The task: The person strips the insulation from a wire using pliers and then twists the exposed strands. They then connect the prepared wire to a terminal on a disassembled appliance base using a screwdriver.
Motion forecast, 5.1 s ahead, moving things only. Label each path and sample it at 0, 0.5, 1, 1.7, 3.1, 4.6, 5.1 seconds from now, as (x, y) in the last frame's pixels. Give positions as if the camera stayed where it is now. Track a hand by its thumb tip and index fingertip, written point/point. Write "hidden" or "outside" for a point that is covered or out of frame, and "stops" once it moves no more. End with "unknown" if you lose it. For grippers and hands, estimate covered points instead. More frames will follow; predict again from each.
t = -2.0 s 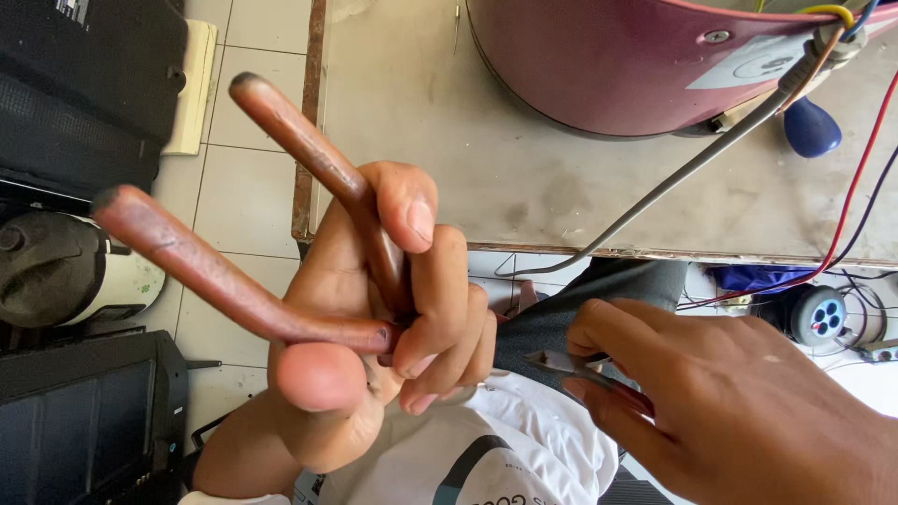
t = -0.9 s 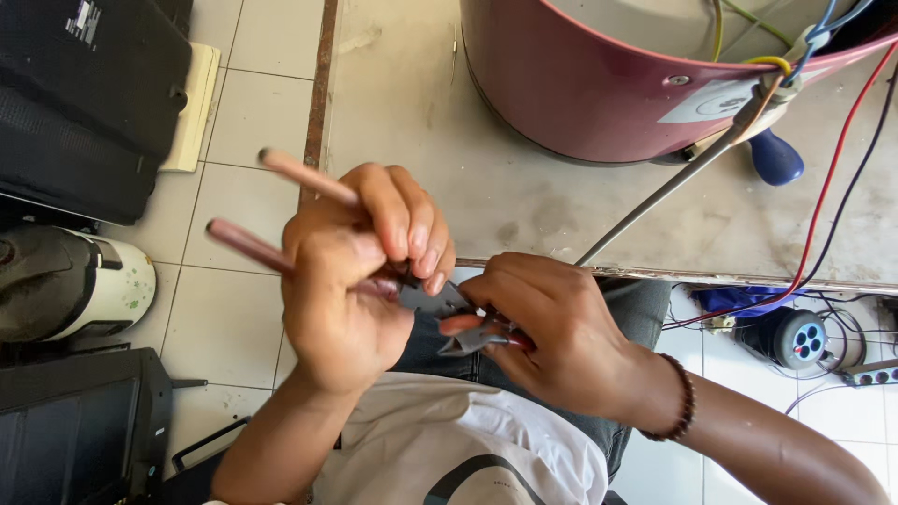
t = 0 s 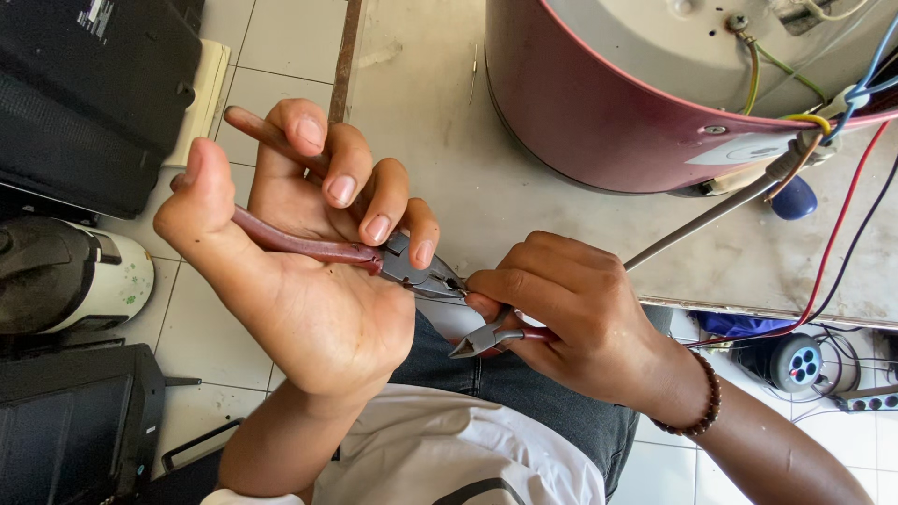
large red-handled combination pliers: (368, 252) (373, 248) (374, 245) (353, 236) (302, 239) (326, 283) (328, 303)
small red-handled side cutters: (508, 334) (519, 332) (527, 327) (590, 336) (524, 279) (583, 324) (570, 391)
grey power cord: (673, 236) (666, 238) (669, 233) (606, 249) (659, 245) (628, 267) (604, 292)
left hand: (208, 149)/(313, 152) (225, 173)/(334, 136) (222, 182)/(306, 25) (208, 130)/(315, 176) (145, 196)/(255, 195) (166, 189)/(281, 213) (188, 191)/(242, 197)
right hand: (498, 292)/(473, 294) (527, 299)/(481, 302) (500, 295)/(479, 298) (547, 334)/(516, 306) (536, 282)/(516, 200) (567, 340)/(507, 310) (504, 354)/(493, 345)

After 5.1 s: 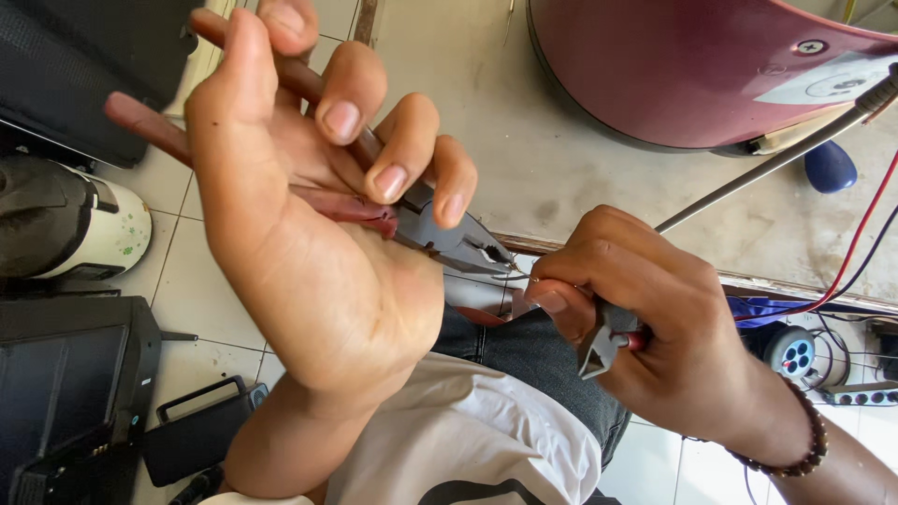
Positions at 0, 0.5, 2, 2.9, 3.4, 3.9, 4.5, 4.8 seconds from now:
large red-handled combination pliers: (382, 203) (395, 239) (398, 263) (423, 274) (408, 269) (389, 267) stops
small red-handled side cutters: (617, 337) (645, 330) (622, 356) (580, 306) (575, 303) (561, 298) (549, 294) (543, 322)
grey power cord: (702, 205) (743, 193) (747, 197) (736, 193) (737, 195) (723, 207) (706, 214) (712, 216)
left hand: (241, 31)/(294, 66) (287, 186)/(284, 158) (278, 149)/(295, 182) (173, 146)/(270, 201) (201, 157)/(285, 178) (212, 157)/(269, 187) (218, 167)/(263, 186) (227, 141)/(276, 179)
right hand: (549, 295)/(531, 289) (591, 289)/(551, 282) (568, 319)/(531, 293) (550, 306)/(539, 225) (534, 290)/(565, 206) (534, 295)/(554, 212) (539, 285)/(548, 233) (520, 295)/(517, 295)

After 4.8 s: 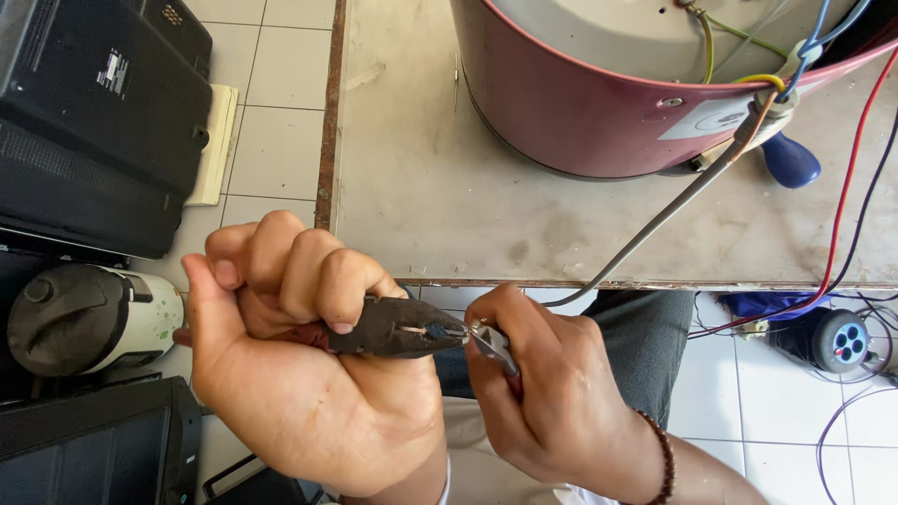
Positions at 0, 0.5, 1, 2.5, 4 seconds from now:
large red-handled combination pliers: (344, 337) (334, 284) (435, 345) (449, 326) (431, 310)
small red-handled side cutters: (505, 362) (537, 325) (593, 316) (580, 290) (567, 282)
grey power cord: (638, 241) (642, 236) (654, 235) (681, 200) (679, 201)
left hand: (192, 260)/(231, 286) (220, 268)/(234, 263) (366, 386)/(354, 334) (453, 356)/(437, 347) (436, 340)/(426, 346)
right hand: (480, 340)/(479, 339) (509, 301)/(506, 322) (548, 311)/(487, 297) (575, 290)/(523, 217) (562, 294)/(533, 208)

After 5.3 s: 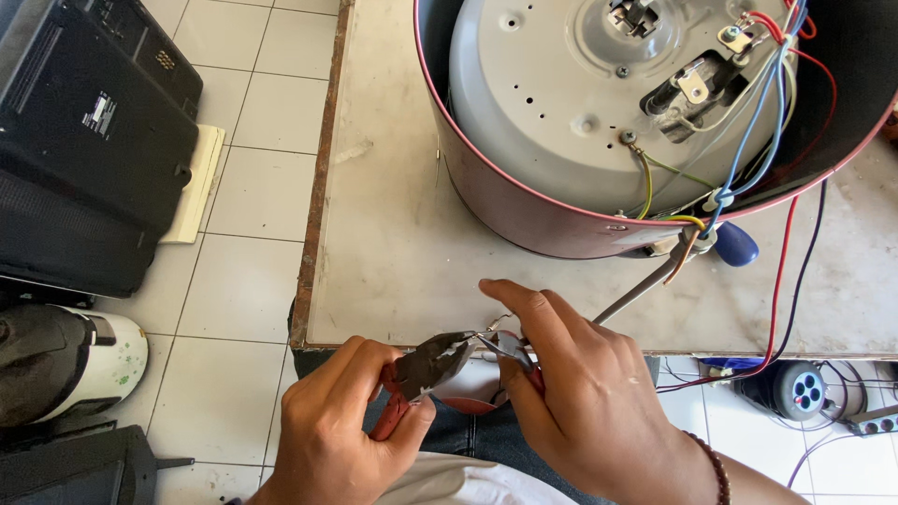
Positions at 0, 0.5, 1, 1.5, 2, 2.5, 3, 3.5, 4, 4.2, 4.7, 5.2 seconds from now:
large red-handled combination pliers: (401, 382) (404, 383) (408, 386) (409, 387) (438, 392) (452, 454) (440, 465) (443, 465) outside outside outside outside
small red-handled side cutters: (528, 362) (528, 351) (519, 348) (536, 370) (540, 356) (539, 371) (535, 397) (552, 397) (554, 445) (540, 450) (566, 480) (514, 497)
grey power cord: (631, 295) (641, 287) (633, 294) (627, 300) (635, 292) (629, 292) (620, 299) (631, 292) (620, 341) (617, 339) (626, 356) (579, 365)
left hand: (409, 385)/(401, 376) (418, 385)/(403, 376) (417, 396)/(394, 407) (408, 399)/(407, 405) (411, 409)/(470, 403) (451, 434)/(488, 446) (438, 484)/(411, 481) (403, 492)/(432, 502) outside outside outside outside
right hand: (514, 364)/(489, 288) (533, 356)/(515, 284) (526, 350)/(521, 313) (515, 371)/(535, 385) (540, 369)/(542, 329) (540, 379)/(539, 347) (537, 390)/(535, 374) (548, 398)/(558, 374) (552, 456)/(571, 441) (546, 459)/(560, 443) (565, 482)/(568, 474) (481, 489)/(456, 502)

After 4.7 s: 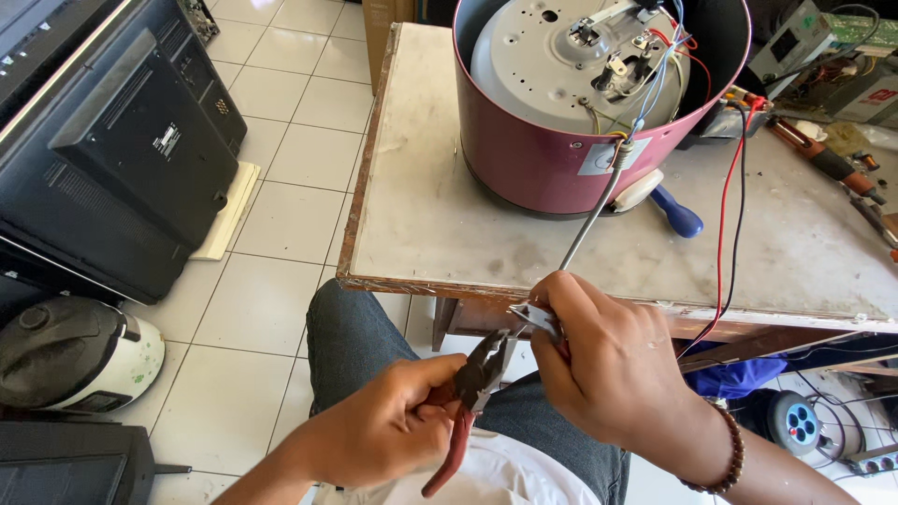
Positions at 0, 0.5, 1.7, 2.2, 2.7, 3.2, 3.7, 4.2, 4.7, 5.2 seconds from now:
large red-handled combination pliers: (466, 398) (444, 445) (431, 398) (458, 380) (461, 370) (486, 374) (455, 393) (434, 392) (443, 390) (446, 386)
small red-handled side cutters: (550, 325) (512, 375) (524, 364) (522, 357) (508, 341) (541, 336) (542, 355) (538, 362) (542, 359) (545, 353)
grey power cord: (586, 227) (560, 267) (567, 260) (566, 256) (566, 257) (577, 248) (574, 252) (571, 252) (577, 248) (578, 247)
left hand: (446, 420)/(459, 426) (432, 461)/(454, 462) (421, 442)/(406, 376) (452, 407)/(469, 374) (476, 389)/(491, 382) (490, 398)/(501, 407) (442, 439)/(453, 396) (423, 436)/(428, 397) (431, 441)/(435, 397) (437, 433)/(407, 407)
right hand: (549, 327)/(551, 320) (487, 368)/(466, 383) (517, 348)/(498, 336) (501, 342)/(486, 345) (492, 330)/(478, 337) (520, 327)/(501, 324) (527, 337)/(505, 339) (544, 367)/(514, 334) (548, 367)/(527, 327) (546, 355)/(536, 321)

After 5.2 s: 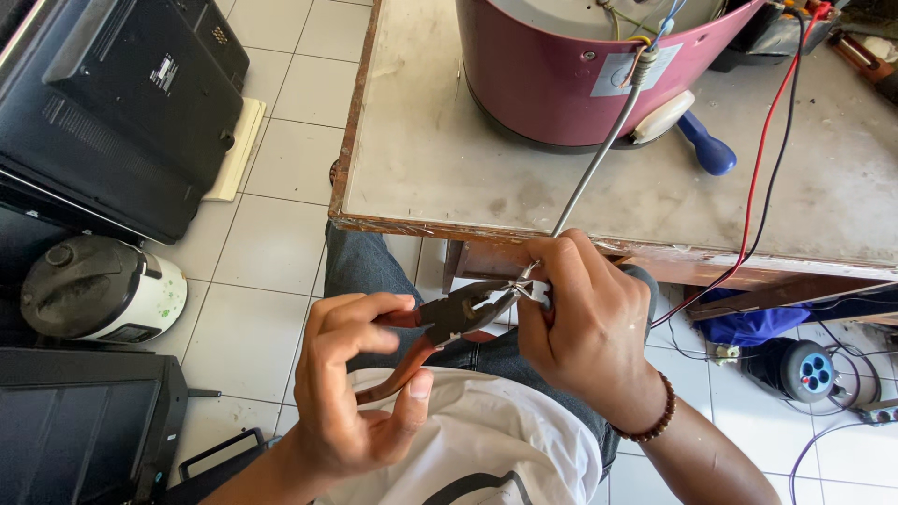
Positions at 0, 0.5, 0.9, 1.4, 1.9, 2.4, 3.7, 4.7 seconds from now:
large red-handled combination pliers: (428, 325) (423, 315) (426, 310) (454, 340) (420, 165) (437, 152) stops
small red-handled side cutters: (540, 295) (539, 288) (543, 297) (549, 281) (536, 259) (519, 247) (498, 282) (516, 298)
grey power cord: (585, 180) (579, 187) (571, 199) (580, 185) (588, 170) (580, 180) (569, 182) (559, 191)
left hand: (417, 372)/(385, 346) (431, 337)/(416, 306) (430, 329)/(419, 313) (431, 336)/(430, 348) (413, 164)/(425, 202) (491, 218)/(508, 195) (455, 261)/(464, 252) (474, 282)/(472, 269)
right hand: (542, 297)/(533, 261) (547, 286)/(534, 248) (521, 296)/(502, 311) (550, 286)/(534, 250) (530, 255)/(524, 243) (507, 246)/(517, 266) (471, 268)/(500, 256) (488, 310)/(470, 313)

